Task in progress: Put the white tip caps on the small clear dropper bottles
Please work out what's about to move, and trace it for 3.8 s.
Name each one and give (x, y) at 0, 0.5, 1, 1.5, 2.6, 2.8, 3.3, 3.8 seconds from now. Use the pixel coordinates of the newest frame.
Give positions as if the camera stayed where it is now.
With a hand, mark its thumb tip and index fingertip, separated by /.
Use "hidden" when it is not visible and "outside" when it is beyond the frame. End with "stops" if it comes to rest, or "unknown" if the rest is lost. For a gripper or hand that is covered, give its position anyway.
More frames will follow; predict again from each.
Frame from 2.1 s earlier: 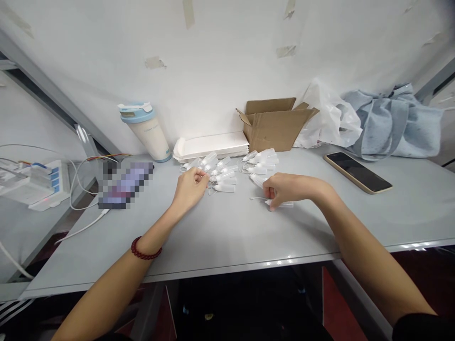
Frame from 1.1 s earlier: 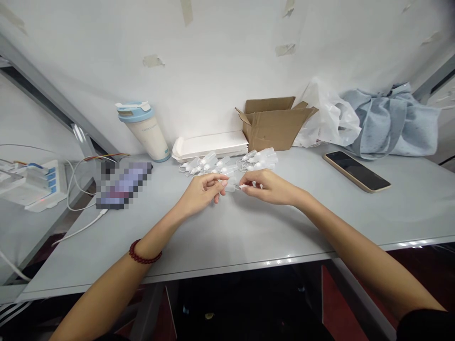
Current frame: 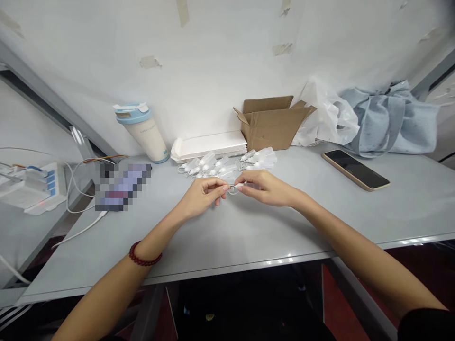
small clear dropper bottle with white cap: (248, 188) (248, 187) (247, 188) (246, 193) (238, 183) stops

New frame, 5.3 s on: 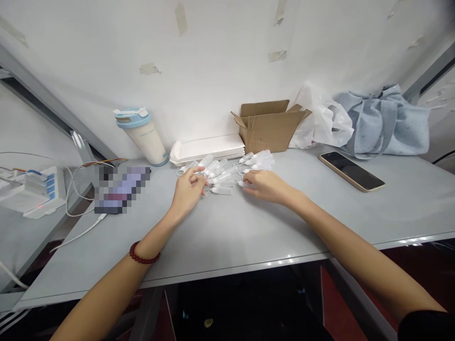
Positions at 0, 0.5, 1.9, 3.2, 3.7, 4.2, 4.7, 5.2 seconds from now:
small clear dropper bottle with white cap: (250, 185) (245, 178) (243, 184) (241, 189) stops
left hand: (209, 177)/(207, 170) (217, 181)/(218, 178) (226, 187)/(225, 196) (229, 192)/(230, 199) (228, 191)/(227, 195) (228, 193)/(227, 198) stops
right hand: (246, 188)/(246, 185) (244, 176)/(241, 184) (240, 182)/(237, 189) (236, 188)/(232, 193) (237, 189)/(233, 192) (235, 191)/(230, 193) (235, 193)/(230, 195) (235, 188)/(232, 193)

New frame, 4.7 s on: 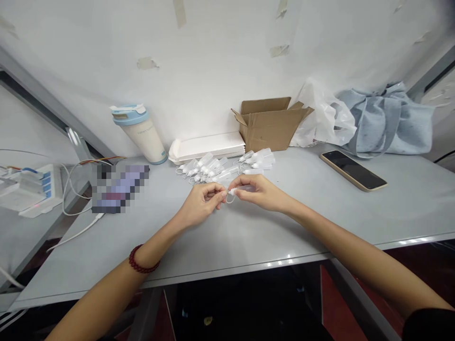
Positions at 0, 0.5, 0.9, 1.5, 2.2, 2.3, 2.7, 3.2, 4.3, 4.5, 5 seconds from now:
small clear dropper bottle with white cap: (240, 191) (239, 189) (221, 177) (223, 178) (223, 178) (223, 178) hidden hidden hidden hidden hidden
small clear dropper bottle with white cap: hidden hidden (257, 172) (259, 171) (259, 171) (259, 169) (250, 165) (241, 174) (237, 177) (237, 178) (233, 182)
left hand: (229, 193)/(226, 201) (228, 189)/(226, 199) (210, 174)/(211, 179) (204, 174)/(201, 167) (205, 173)/(203, 169) (205, 173)/(203, 168) (217, 178)/(219, 180) (229, 189)/(228, 195) stops
right hand: (235, 192)/(230, 194) (235, 187)/(232, 192) (251, 162)/(251, 165) (260, 173)/(253, 172) (256, 174)/(251, 168) (255, 168)/(251, 165) (252, 157)/(253, 168) (244, 164)/(248, 178) (241, 169)/(246, 181) (239, 170)/(244, 182) (236, 175)/(239, 186)

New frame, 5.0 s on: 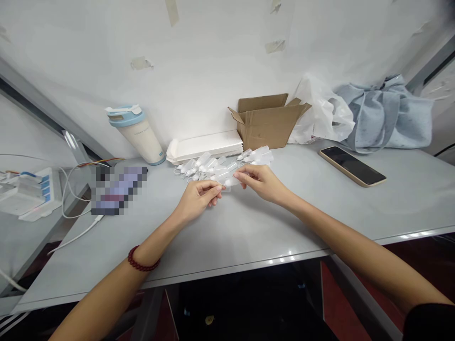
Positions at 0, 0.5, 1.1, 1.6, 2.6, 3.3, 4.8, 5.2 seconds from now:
small clear dropper bottle with white cap: (231, 181) (231, 181) (236, 180) (234, 184) (211, 166) hidden hidden hidden
small clear dropper bottle with white cap: hidden hidden hidden hidden hidden (265, 183) (246, 188) (246, 188)
left hand: (226, 187)/(224, 194) (226, 187)/(224, 194) (227, 190)/(226, 193) (226, 191)/(223, 197) (201, 169)/(202, 173) (198, 170)/(194, 161) (227, 188)/(226, 192) (228, 188)/(226, 193)
right hand: (234, 174)/(238, 185) (233, 176)/(240, 189) (237, 169)/(251, 186) (234, 175)/(245, 189) (247, 177)/(245, 173) (261, 188)/(263, 186) (241, 188)/(247, 196) (240, 189)/(248, 197)

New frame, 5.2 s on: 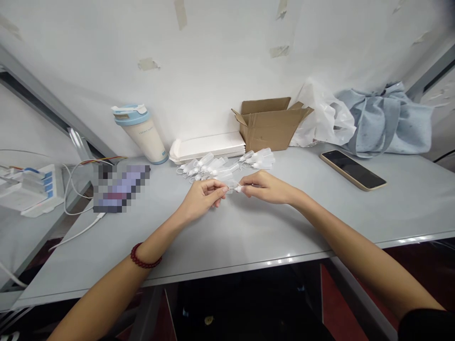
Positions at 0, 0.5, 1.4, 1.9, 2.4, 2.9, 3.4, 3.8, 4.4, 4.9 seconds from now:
small clear dropper bottle with white cap: (247, 189) (246, 190) (243, 192) (243, 194) (242, 194) (240, 191) (215, 166) (218, 167) hidden hidden
small clear dropper bottle with white cap: hidden hidden hidden hidden hidden (263, 165) (263, 165) (263, 168) (253, 171) (249, 177)
left hand: (230, 189)/(228, 194) (231, 187)/(226, 196) (231, 190)/(229, 196) (231, 192)/(229, 198) (233, 196)/(230, 200) (228, 194)/(228, 193) (204, 169)/(205, 171) (202, 170)/(200, 163) (221, 181)/(221, 176) (227, 185)/(227, 189)
right hand: (242, 190)/(249, 197) (241, 190)/(248, 198) (238, 192)/(231, 194) (236, 193)/(225, 179) (235, 195)/(225, 180) (236, 190)/(228, 175) (258, 165)/(251, 157) (265, 171)/(259, 165) (248, 170)/(244, 175) (244, 174)/(240, 181)

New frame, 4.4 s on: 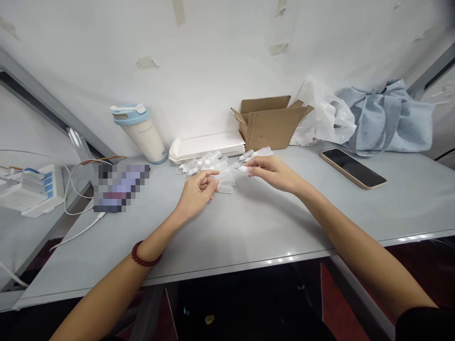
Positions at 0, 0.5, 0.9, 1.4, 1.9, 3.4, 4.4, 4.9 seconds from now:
small clear dropper bottle with white cap: (253, 170) (249, 176) (246, 180) (246, 183) (245, 188) (242, 189) (236, 179) (223, 174)
left hand: (221, 180)/(221, 175) (227, 184)/(226, 188) (228, 188)/(228, 191) (228, 189)/(229, 191) (227, 194)/(231, 199) (232, 195)/(233, 199) (225, 184)/(222, 187) (205, 169)/(202, 163)
right hand: (248, 169)/(244, 174) (244, 174)/(240, 181) (241, 179)/(238, 185) (239, 184)/(238, 190) (236, 190)/(235, 195) (235, 191)/(237, 191) (242, 168)/(242, 171) (264, 162)/(254, 157)

